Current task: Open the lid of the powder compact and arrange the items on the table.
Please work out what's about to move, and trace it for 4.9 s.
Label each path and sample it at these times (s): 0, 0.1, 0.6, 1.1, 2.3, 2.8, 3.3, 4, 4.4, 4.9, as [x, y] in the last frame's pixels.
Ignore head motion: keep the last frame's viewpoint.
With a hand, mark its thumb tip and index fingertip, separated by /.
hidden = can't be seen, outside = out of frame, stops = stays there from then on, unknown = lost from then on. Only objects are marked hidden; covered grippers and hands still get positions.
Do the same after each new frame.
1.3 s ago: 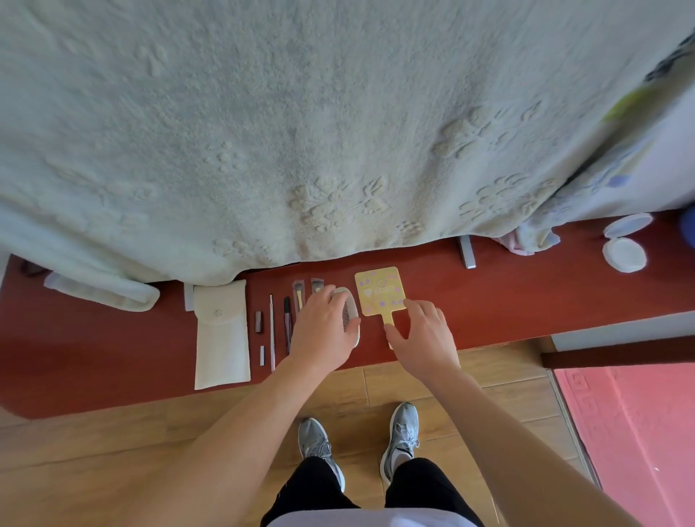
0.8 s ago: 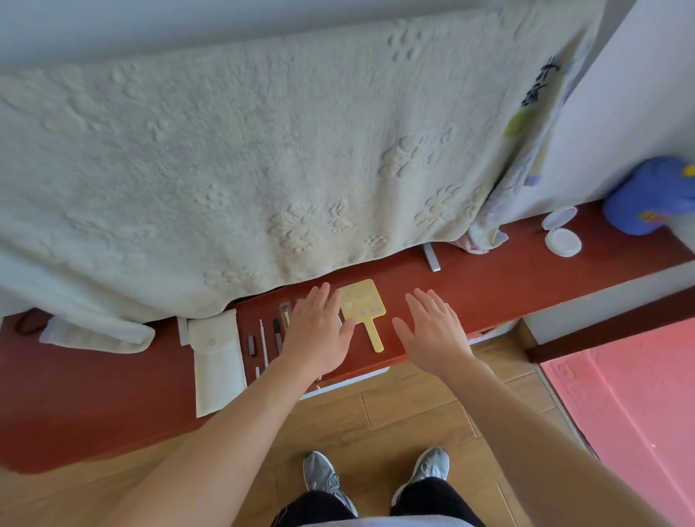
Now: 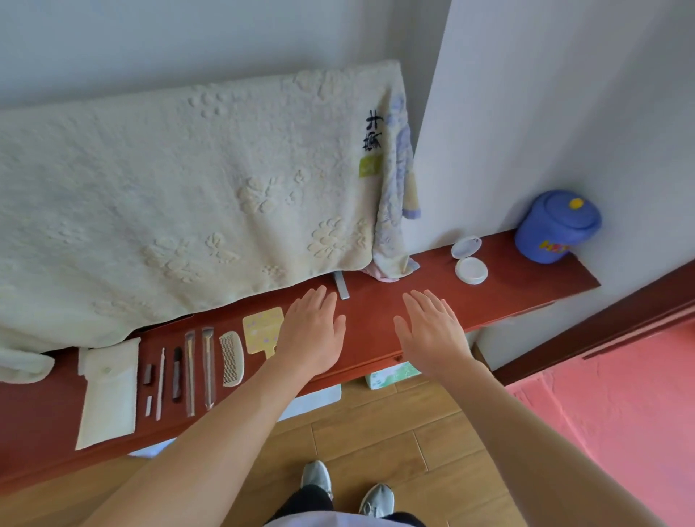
white round powder compact: [470, 266] [470, 266] [470, 266] [470, 266] [470, 266] [468, 265] [469, 264] [461, 261] [413, 282] [343, 307]
left hand: [340, 313]/[331, 290] [352, 309]/[345, 290] [432, 284]/[426, 269] [473, 275]/[459, 255] [465, 304]/[443, 273] [461, 302]/[443, 270] [461, 302]/[444, 269] [452, 307]/[429, 281] [390, 334]/[370, 306] [326, 355]/[307, 329]
right hand: [400, 313]/[407, 291] [413, 309]/[420, 288] [491, 294]/[494, 281] [539, 274]/[536, 255] [475, 282]/[479, 258] [469, 284]/[472, 260] [471, 283]/[475, 264] [464, 281]/[465, 256] [415, 304]/[417, 273] [346, 330]/[349, 298]

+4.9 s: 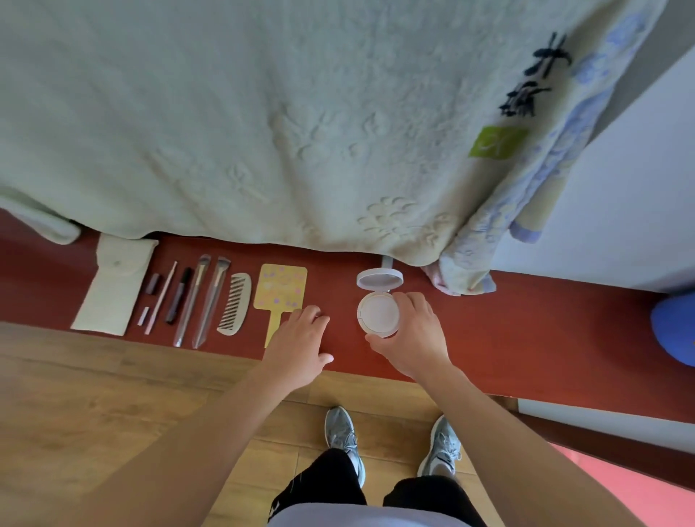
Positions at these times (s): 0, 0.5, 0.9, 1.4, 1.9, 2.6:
white round powder compact: [379, 306] [349, 301] [349, 304] [347, 304] [343, 304] [340, 304]
right hand: [369, 336]/[391, 298] [338, 328]/[362, 295] [336, 331]/[363, 298] [332, 330]/[361, 298] [328, 330]/[358, 299] [326, 331]/[357, 295]

